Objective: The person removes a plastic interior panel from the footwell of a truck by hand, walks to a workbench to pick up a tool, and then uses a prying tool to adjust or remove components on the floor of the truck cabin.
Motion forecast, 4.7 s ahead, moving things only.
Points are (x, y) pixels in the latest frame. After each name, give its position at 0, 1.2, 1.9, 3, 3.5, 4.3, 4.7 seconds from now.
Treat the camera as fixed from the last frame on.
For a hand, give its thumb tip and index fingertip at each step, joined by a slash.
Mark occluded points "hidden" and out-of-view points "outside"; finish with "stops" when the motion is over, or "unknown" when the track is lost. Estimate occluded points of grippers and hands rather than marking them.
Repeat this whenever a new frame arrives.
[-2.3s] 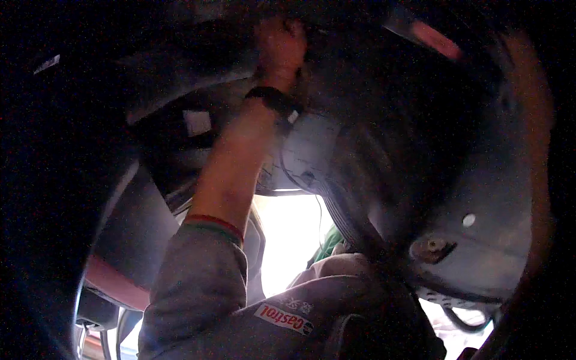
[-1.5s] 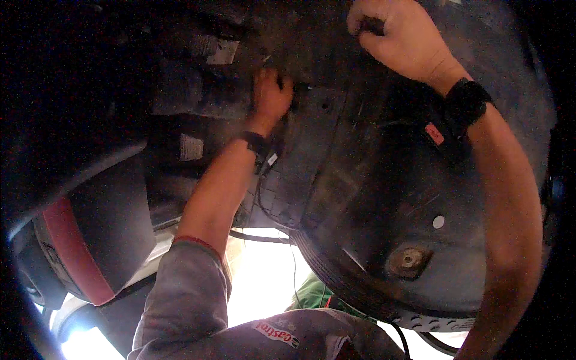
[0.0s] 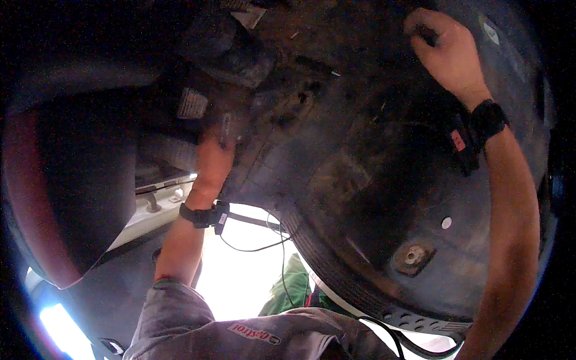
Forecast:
black plastic trim panel: (265, 148) (265, 148) (265, 148) (265, 148) (250, 189) (241, 281) (223, 309)
left hand: (234, 138)/(223, 128) (286, 15)/(282, 15) (347, 103)/(352, 91) (235, 243)/(232, 234) (260, 196)/(268, 190) (201, 308)/(209, 295) (197, 323)/(201, 314)
right hand: (422, 40)/(416, 30) (426, 53)/(424, 47) (456, 57)/(451, 44) (455, 58)/(460, 39) (452, 63)/(449, 45) (446, 62)/(444, 49) (404, 80)/(403, 67)

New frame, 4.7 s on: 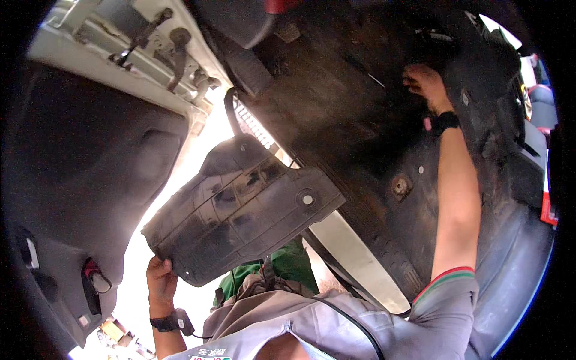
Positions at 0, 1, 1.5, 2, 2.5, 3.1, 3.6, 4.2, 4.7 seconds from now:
black plastic trim panel: (241, 211) (291, 205) (296, 210) (276, 212) (291, 213) (277, 209) (270, 190) (300, 225) (369, 203)
left hand: (168, 258)/(173, 248) (164, 252)/(167, 255) (135, 250)/(149, 240) (164, 325)/(156, 288) (208, 305)/(202, 261) (199, 294)/(202, 271) (206, 330)/(211, 331) (239, 323)/(263, 324) (263, 280)/(243, 228)
right hand: (411, 70)/(409, 67) (389, 336)/(397, 308) (399, 354)/(389, 343) (390, 300)/(383, 291) (396, 299)/(391, 291) (359, 285)/(366, 271) (369, 325)/(352, 295) (328, 309)/(307, 295) (373, 341)/(385, 318)

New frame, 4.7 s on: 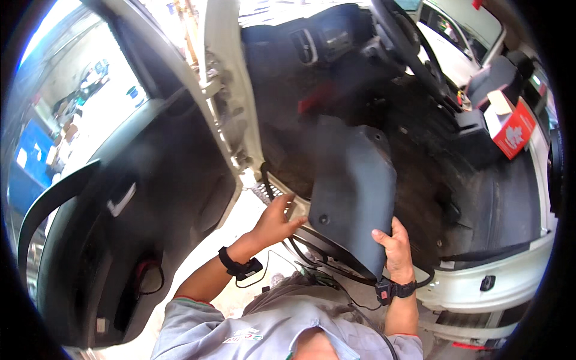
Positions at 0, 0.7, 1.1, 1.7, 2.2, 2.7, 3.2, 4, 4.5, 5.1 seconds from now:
black plastic trim panel: (353, 193) (355, 206) (365, 215) (369, 178) (384, 163) (392, 142) (392, 126) (372, 112) (359, 118) (362, 119)
left hand: (306, 217)/(293, 195) (329, 201)/(334, 198) (339, 215)/(339, 218) (374, 174)/(368, 185) (374, 160)/(377, 161) (383, 133)/(385, 137) (377, 111)/(377, 116) (357, 96)/(358, 102) (349, 103)/(349, 105) (348, 110)/(349, 109)
right hand: (375, 229)/(375, 218) (374, 271)/(369, 273) (380, 276)/(383, 284) (390, 222)/(395, 219) (407, 193)/(412, 186) (416, 168)/(415, 170) (412, 138)/(410, 140) (384, 119)/(386, 118) (374, 132)/(375, 124) (382, 136)/(382, 124)

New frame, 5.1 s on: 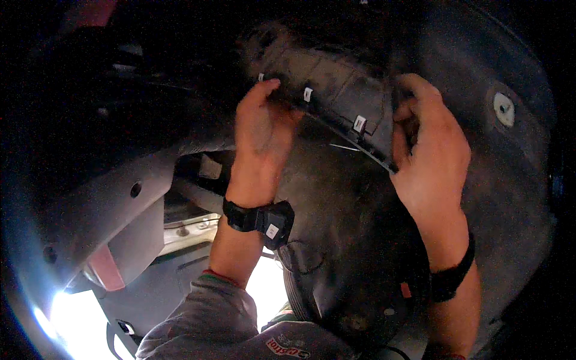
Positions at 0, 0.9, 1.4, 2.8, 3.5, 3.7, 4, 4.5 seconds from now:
black plastic trim panel: (324, 90) (367, 67) (350, 63) hidden hidden hidden hidden hidden
left hand: (275, 77)/(281, 68) (279, 42)/(290, 32) (283, 49)/(292, 39) outside outside outside outside outside
right hand: (412, 127)/(404, 82) (434, 182)/(437, 147) (434, 184)/(438, 151) (431, 215)/(439, 195) (431, 223)/(438, 205) (426, 230)/(434, 213) (418, 228)/(423, 210) (425, 225)/(432, 208)

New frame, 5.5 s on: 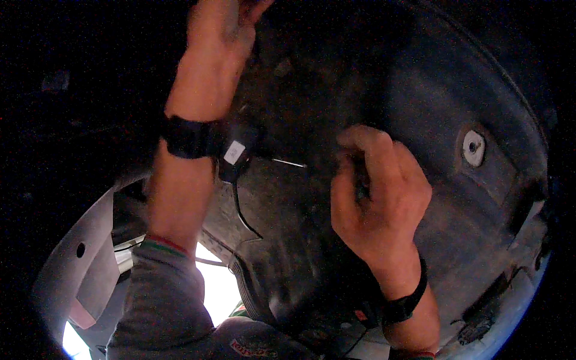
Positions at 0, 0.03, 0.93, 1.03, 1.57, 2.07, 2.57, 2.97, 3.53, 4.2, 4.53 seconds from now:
black plastic trim panel: hidden hidden hidden hidden (287, 53) (259, 101) (224, 201) (201, 227) (173, 215) hidden hidden
left hand: outside outside outside (234, 29)/(222, 9) (215, 46)/(217, 36) (203, 84)/(207, 75) (186, 218)/(190, 194) (176, 258)/(182, 227) (156, 233)/(151, 222) (149, 228)/(142, 220) (197, 296)/(191, 289)
right hand: (368, 156)/(372, 138) (367, 156)/(370, 138) (339, 154)/(343, 134) (342, 153)/(346, 135) (349, 162)/(358, 144) (364, 171)/(374, 156) (339, 177)/(352, 161) (288, 161)/(299, 146) unknown

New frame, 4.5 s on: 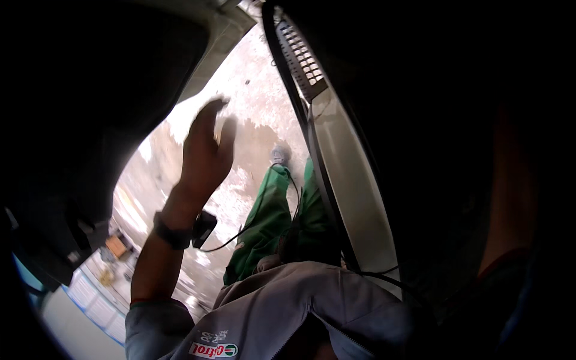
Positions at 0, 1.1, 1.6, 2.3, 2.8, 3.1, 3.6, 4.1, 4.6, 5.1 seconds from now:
black-handled prying tool: hidden hidden (179, 251) (176, 289) (182, 278) (242, 293) (159, 266) (157, 252) (144, 238) (116, 209)
left hand: (229, 120)/(222, 103) (227, 266)/(227, 266) (181, 276)/(176, 268) (176, 293)/(173, 290) (183, 279)/(185, 277) (237, 287)/(240, 286) (158, 265)/(160, 265) (155, 249)/(156, 251) (142, 234)/(143, 236) (112, 204)/(114, 204)
right hand: (481, 78)/(490, 70) (455, 57)/(454, 46) (195, 266)/(197, 259) (169, 284)/(171, 281) (136, 256)/(137, 253) (122, 242)/(124, 240) (115, 242)/(117, 240) (112, 239)/(115, 237) (99, 224)/(101, 222) (86, 207)/(89, 206)

